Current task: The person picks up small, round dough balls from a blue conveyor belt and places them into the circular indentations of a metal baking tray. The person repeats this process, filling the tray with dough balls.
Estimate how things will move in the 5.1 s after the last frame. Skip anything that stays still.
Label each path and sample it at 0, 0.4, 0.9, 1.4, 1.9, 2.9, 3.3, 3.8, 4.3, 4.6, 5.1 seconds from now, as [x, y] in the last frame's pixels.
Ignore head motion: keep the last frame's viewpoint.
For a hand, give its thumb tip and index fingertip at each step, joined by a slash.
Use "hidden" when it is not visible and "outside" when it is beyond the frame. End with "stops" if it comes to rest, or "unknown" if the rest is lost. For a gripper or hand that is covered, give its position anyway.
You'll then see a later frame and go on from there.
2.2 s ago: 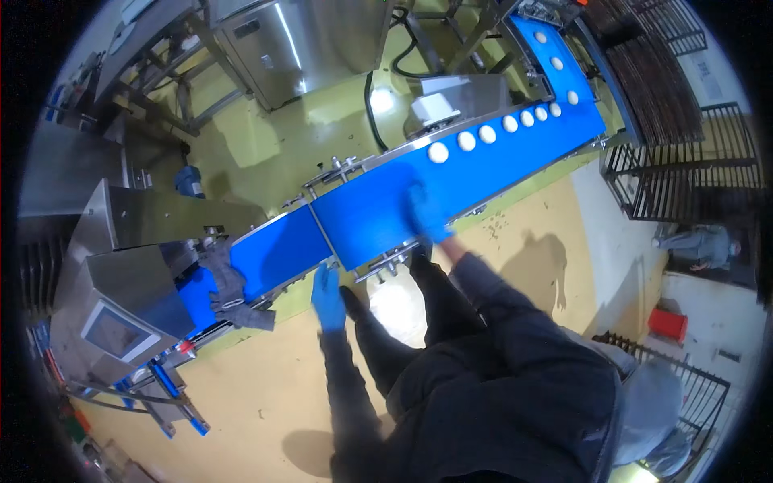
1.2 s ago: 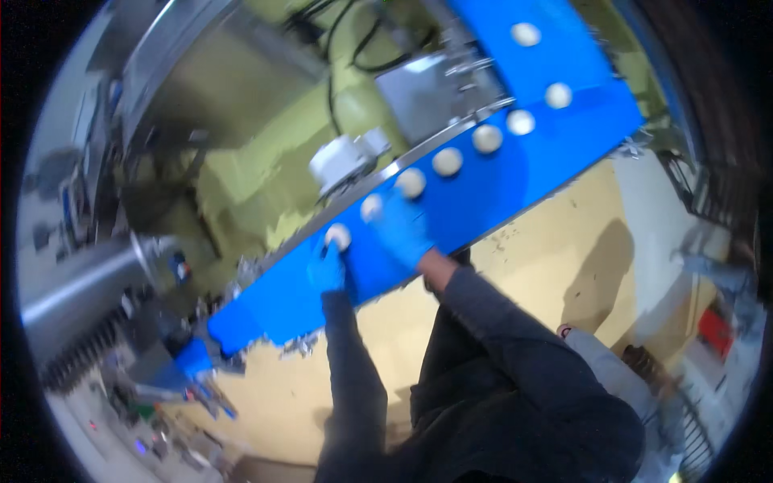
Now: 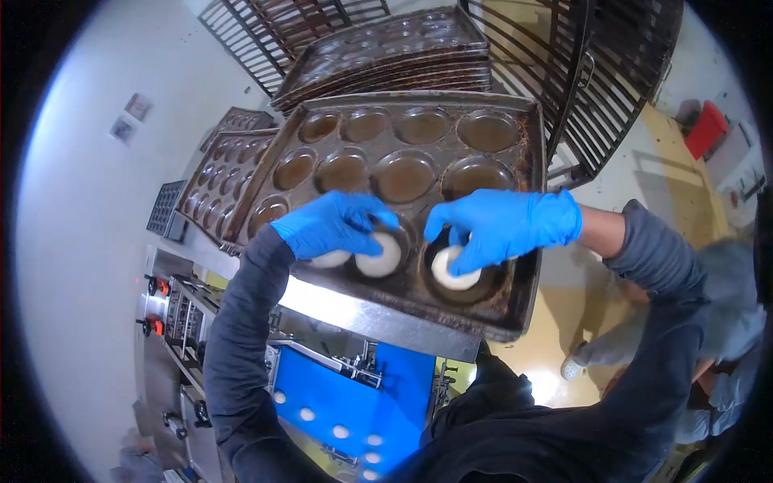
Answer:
round white dough ball: [329, 256] [420, 179] hidden hidden hidden hidden [413, 174] stops
round white dough ball: [488, 298] [494, 181] hidden hidden hidden [492, 176] stops
round white dough ball: [378, 254] [390, 240] stops
round white dough ball: [455, 267] [468, 247] stops
round white dough ball: outside outside outside outside outside outside [229, 431] [299, 241] [292, 213] [276, 210] [276, 210]
round white dough ball: outside outside outside outside outside hidden hidden [379, 150] [312, 172] [303, 165] [303, 165]
round white dough ball: outside outside outside outside outside [283, 442] [243, 393] [341, 226] [340, 225] [328, 225] hidden
round white dough ball: outside outside outside outside outside [359, 478] [331, 211] [348, 173] hidden hidden hidden
left hand: [379, 250]/[392, 222] [427, 174]/[447, 153] [386, 298]/[375, 252] outside outside outside [235, 412]/[205, 395] [327, 221]/[330, 203] [290, 209]/[289, 199] [232, 253]/[221, 235] outside
right hand: [453, 267]/[431, 227] [483, 179]/[467, 164] [384, 305]/[349, 256] outside outside outside/[358, 470] [352, 183]/[341, 148] [350, 173]/[347, 155] [304, 168]/[306, 169] [315, 239]/[302, 218] unknown

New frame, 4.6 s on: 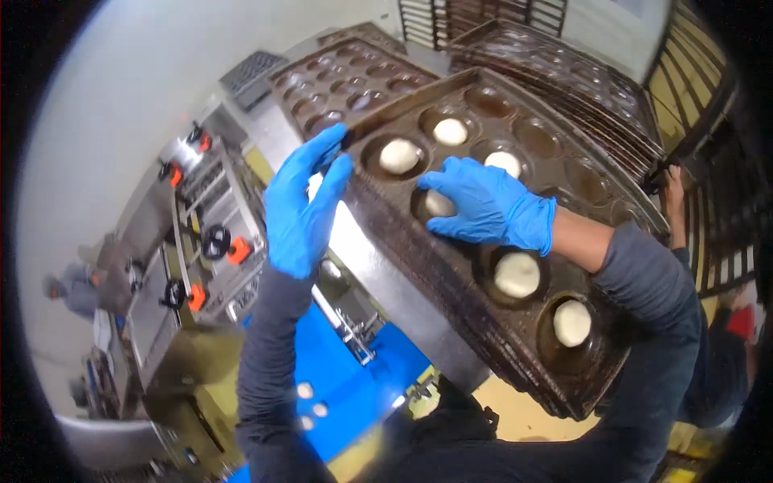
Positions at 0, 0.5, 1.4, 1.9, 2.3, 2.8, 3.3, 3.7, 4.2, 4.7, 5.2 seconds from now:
round white dough ball: [440, 202] hidden hidden hidden [462, 204] [462, 204] [462, 204] [462, 204] hidden hidden hidden
round white dough ball: [302, 423] [302, 423] [282, 470] [307, 411] [356, 300] [453, 99] [458, 107] [471, 111] hidden hidden hidden
round white dough ball: [314, 410] [314, 410] [319, 440] [384, 404] [477, 334] [599, 196] [600, 234] [606, 243] hidden hidden hidden
round white dough ball: [330, 397] [330, 397] [330, 397] [260, 464] [224, 426] [512, 105] [552, 145] [552, 145] hidden hidden hidden
round white dough ball: [306, 386] [306, 386] [306, 386] [254, 466] [325, 431] [596, 184] [617, 187] [617, 187] hidden hidden hidden
round white dough ball: [281, 443] [281, 443] [281, 443] [281, 443] [281, 443] [281, 443] [281, 443] [281, 443] [281, 443] [281, 443] [245, 471]
round white dough ball: [291, 435] [291, 435] [291, 435] [291, 435] [291, 435] [291, 435] [291, 435] [291, 435] [291, 435] [291, 435] [266, 461]
left hand: [343, 170]/[339, 139] [265, 467]/[262, 469] [257, 467]/[259, 465] [263, 462]/[265, 465] [228, 423]/[215, 412] [523, 103]/[526, 88] [508, 100]/[517, 93] [502, 101]/[505, 86] [216, 142]/[217, 143] [193, 461]/[197, 448] [249, 468]/[244, 467]

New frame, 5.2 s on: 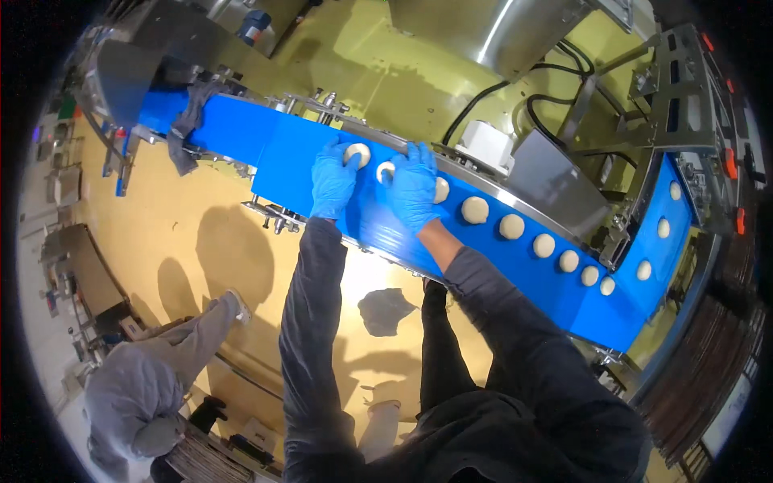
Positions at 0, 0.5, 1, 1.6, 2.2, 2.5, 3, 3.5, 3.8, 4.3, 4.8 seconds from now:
round white dough ball: [356, 155] hidden hidden hidden [702, 325] [688, 351] stops
round white dough ball: [386, 173] hidden hidden [664, 454] [668, 446] [674, 440] [699, 422] stops
round white dough ball: [440, 190] [440, 190] [407, 171] [746, 340] [701, 422] stops
round white dough ball: [475, 210] [452, 202] [438, 206] [688, 446] [682, 451] stops
round white dough ball: [511, 226] [511, 226] [511, 226] [511, 226] [511, 226] [511, 226] [511, 226] [511, 226] [511, 226] [342, 157] hidden
round white dough ball: [543, 245] [543, 245] [543, 245] [543, 245] [543, 245] [543, 245] [543, 245] [543, 245] [543, 245] [397, 202] hidden
round white dough ball: [569, 261] [569, 261] [569, 261] [569, 261] [569, 261] [569, 261] [569, 261] [569, 261] [569, 261] [569, 261] [396, 177]
round white dough ball: [589, 275] [589, 275] [589, 275] [589, 275] [589, 275] [589, 275] [589, 275] [589, 275] [589, 275] [589, 275] [442, 210]
left hand: [360, 155]/[349, 141] [394, 180]/[387, 172] [417, 174]/[408, 180] unknown
right hand: [388, 170]/[403, 157] [455, 205]/[463, 192] [451, 218]/[454, 210] [685, 453]/[691, 449] [685, 446]/[687, 436] [678, 443]/[682, 439] [668, 463]/[670, 463] [593, 337]/[601, 314] [397, 174]/[407, 153] [394, 193]/[402, 178] [425, 205]/[423, 202]

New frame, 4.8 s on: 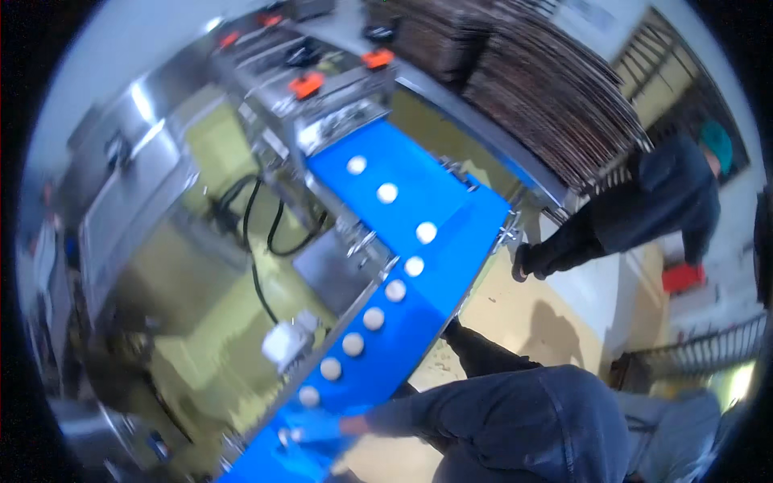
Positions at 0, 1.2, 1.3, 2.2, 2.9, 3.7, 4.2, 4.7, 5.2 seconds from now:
round white dough ball: [284, 436] [564, 71] stops
round white dough ball: [298, 435] hidden hidden hidden hidden [574, 76] stops
round white dough ball: [309, 396] hidden hidden [270, 446] hidden hidden [558, 62] [552, 61] [575, 36]
round white dough ball: [331, 368] hidden hidden [285, 432] [475, 305] [629, 128] [601, 114] [623, 125] [621, 83]
round white dough ball: [353, 344] hidden hidden hidden [298, 406] [515, 51] [568, 73] [575, 76] [575, 76]
round white dough ball: [373, 319] [373, 319] [373, 319] [373, 319] [315, 392] [614, 110] [595, 101] [601, 98] [601, 98]
left hand: [284, 430]/[285, 431] [543, 46]/[541, 46] [542, 44]/[539, 45] [265, 456]/[261, 458] [293, 410]/[284, 413] [529, 50]/[530, 22] [577, 71]/[576, 70] [557, 56]/[559, 58] [567, 23]/[561, 9]
right hand: [303, 431]/[302, 429] [549, 52]/[543, 47] [546, 52]/[541, 48] [285, 433]/[273, 419] [315, 397]/[312, 385] [628, 106]/[627, 94] [598, 96]/[595, 97] [628, 122]/[621, 115] [643, 105]/[635, 98]

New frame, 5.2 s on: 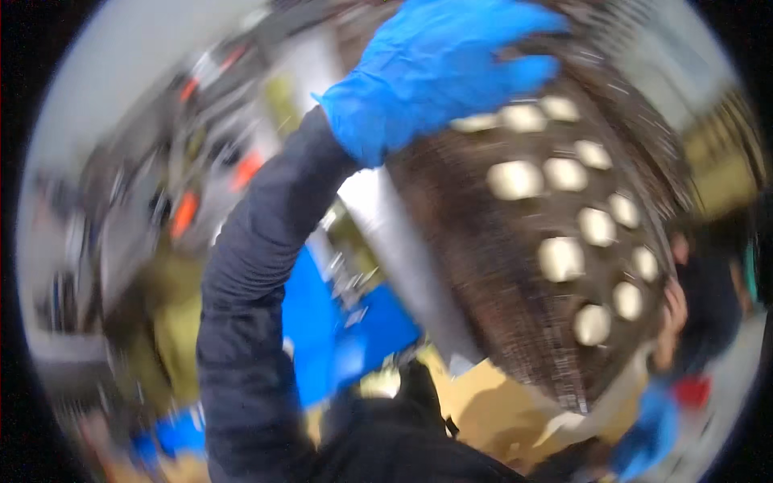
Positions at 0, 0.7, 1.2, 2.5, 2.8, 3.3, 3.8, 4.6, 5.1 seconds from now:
round white dough ball: hidden [204, 410] hidden [528, 217] [569, 214] hidden hidden hidden [604, 256]
round white dough ball: hidden [202, 413] hidden [587, 330] [594, 280] hidden hidden hidden [624, 314]
round white dough ball: [286, 371] [286, 371] [286, 371] [555, 263] [567, 271] stops
round white dough ball: [295, 365] [295, 365] [240, 402] [584, 334] [605, 344] stops
round white dough ball: [303, 359] [303, 359] hidden hidden hidden hidden [207, 416] hidden hidden
round white dough ball: hidden [311, 352] [311, 352] hidden hidden hidden hidden [223, 409] [180, 359]
round white dough ball: hidden [323, 346] [323, 346] [323, 346] [323, 346] [323, 346] [323, 346] [240, 406] [288, 373]
left hand: [537, 68]/[532, 21] [196, 412]/[195, 411] [201, 425]/[203, 420] [557, 271]/[576, 276] [608, 250]/[610, 251] [412, 330]/[426, 297] [203, 417]/[199, 417] [209, 415]/[209, 416] [177, 372]/[156, 350]
right hand: [647, 354]/[650, 316] [191, 412]/[189, 405] [213, 410]/[212, 402] [583, 330]/[590, 291] [628, 277]/[628, 252] [511, 401]/[512, 364] [207, 416]/[202, 404] [217, 418]/[216, 409] [253, 407]/[262, 377]

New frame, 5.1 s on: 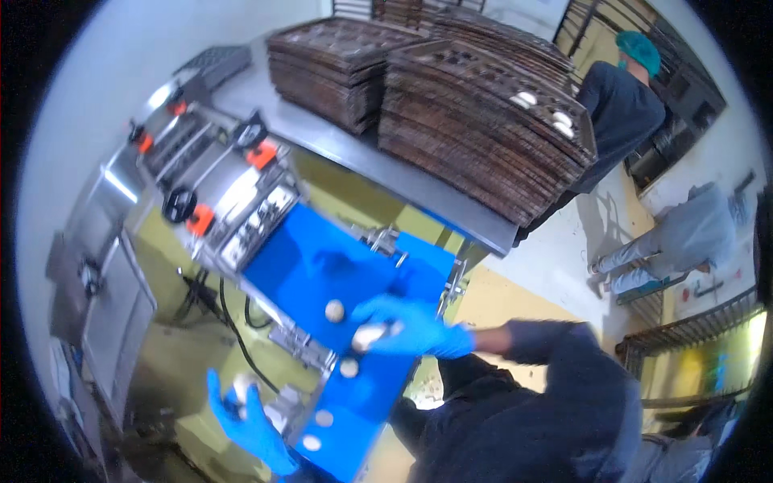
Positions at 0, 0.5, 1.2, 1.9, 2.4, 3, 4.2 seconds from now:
round white dough ball: hidden [444, 80] [416, 83] hidden hidden hidden [463, 45]
round white dough ball: hidden [521, 74] [433, 72] hidden hidden hidden [475, 48]
round white dough ball: [243, 386] [468, 78] [457, 100] stops
round white dough ball: [367, 336] [490, 75] [473, 93] stops
round white dough ball: hidden hidden hidden outside outside hidden [446, 43]
round white dough ball: [312, 443] [312, 443] [312, 443] [312, 443] [298, 482] hidden [501, 96]
round white dough ball: [324, 418] [324, 418] [324, 418] [324, 418] [324, 418] [285, 481] [445, 53]
round white dough ball: [349, 367] [349, 367] [349, 367] [349, 367] [349, 367] [315, 455] [480, 93]
left hand: [249, 390]/[213, 376] [477, 75]/[470, 71] [425, 66]/[417, 62] outside outside [295, 475]/[296, 479] [455, 45]/[454, 40]
right hand: [368, 347]/[359, 316] [486, 71]/[482, 72] [431, 70]/[437, 67] outside/[294, 479] [305, 482]/[293, 475] [324, 453]/[321, 449] [498, 72]/[497, 72]

